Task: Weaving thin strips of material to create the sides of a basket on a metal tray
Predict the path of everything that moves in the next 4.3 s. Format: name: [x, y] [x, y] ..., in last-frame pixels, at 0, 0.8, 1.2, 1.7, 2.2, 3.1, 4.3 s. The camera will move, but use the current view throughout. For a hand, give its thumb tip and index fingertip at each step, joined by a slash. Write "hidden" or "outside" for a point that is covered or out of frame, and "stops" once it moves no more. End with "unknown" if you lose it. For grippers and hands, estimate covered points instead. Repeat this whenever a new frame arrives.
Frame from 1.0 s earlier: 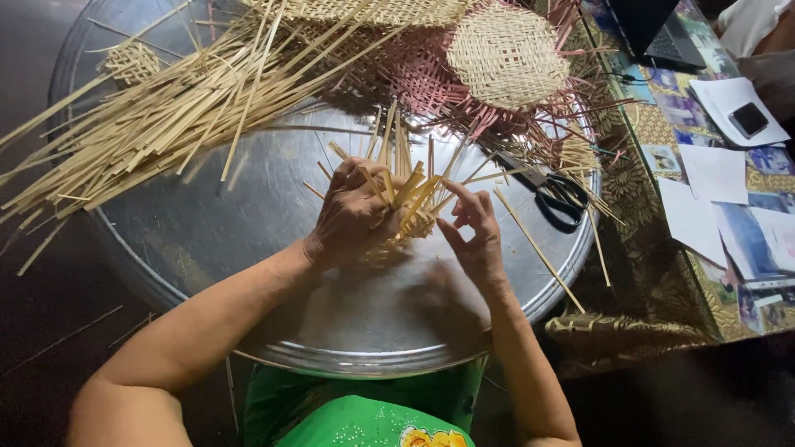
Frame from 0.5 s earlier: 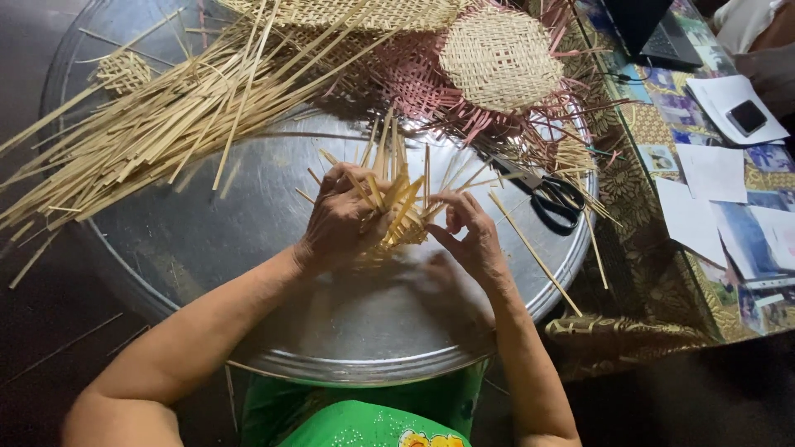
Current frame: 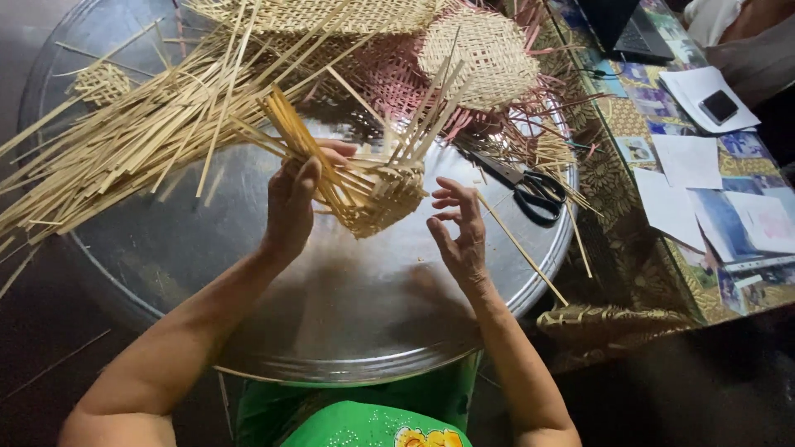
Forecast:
partly woven straw basket: [381, 197] [361, 193] [380, 209] [377, 220] [352, 190] [392, 211] [380, 241]
left hand: [325, 152]/[350, 153] [289, 142]/[327, 156] [315, 166]/[350, 176] [306, 177]/[346, 185] [283, 143]/[320, 156] [311, 181]/[348, 189] [381, 225]/[378, 220]
right hand: [427, 216]/[442, 178] [423, 228]/[434, 190] [402, 241]/[432, 179] [398, 242]/[428, 209] [388, 238]/[416, 198] [396, 240]/[430, 204] [409, 250]/[437, 220]

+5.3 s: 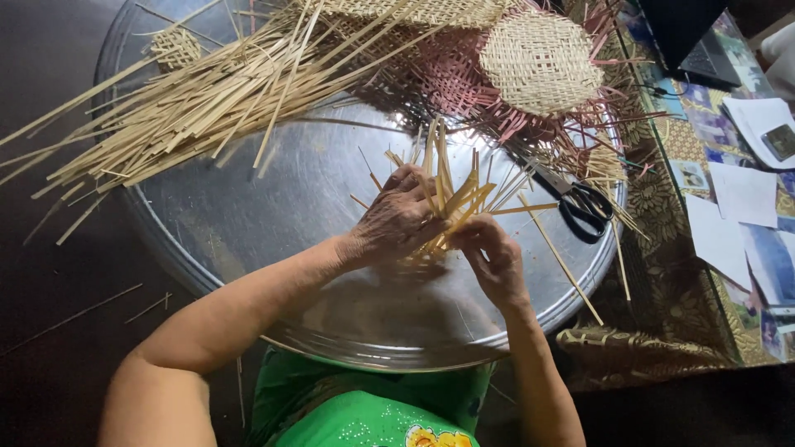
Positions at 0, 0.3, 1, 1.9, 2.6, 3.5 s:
left hand: [452, 225]/[445, 215] [449, 227]/[445, 220] [438, 227]/[443, 213] [449, 225]/[458, 205] [457, 227]/[456, 214] [454, 218]/[461, 202]
right hand: [459, 239]/[456, 230] [457, 239]/[451, 234] [449, 243]/[450, 236] [455, 232]/[460, 230] [473, 233]/[473, 225] [454, 236]/[463, 232]

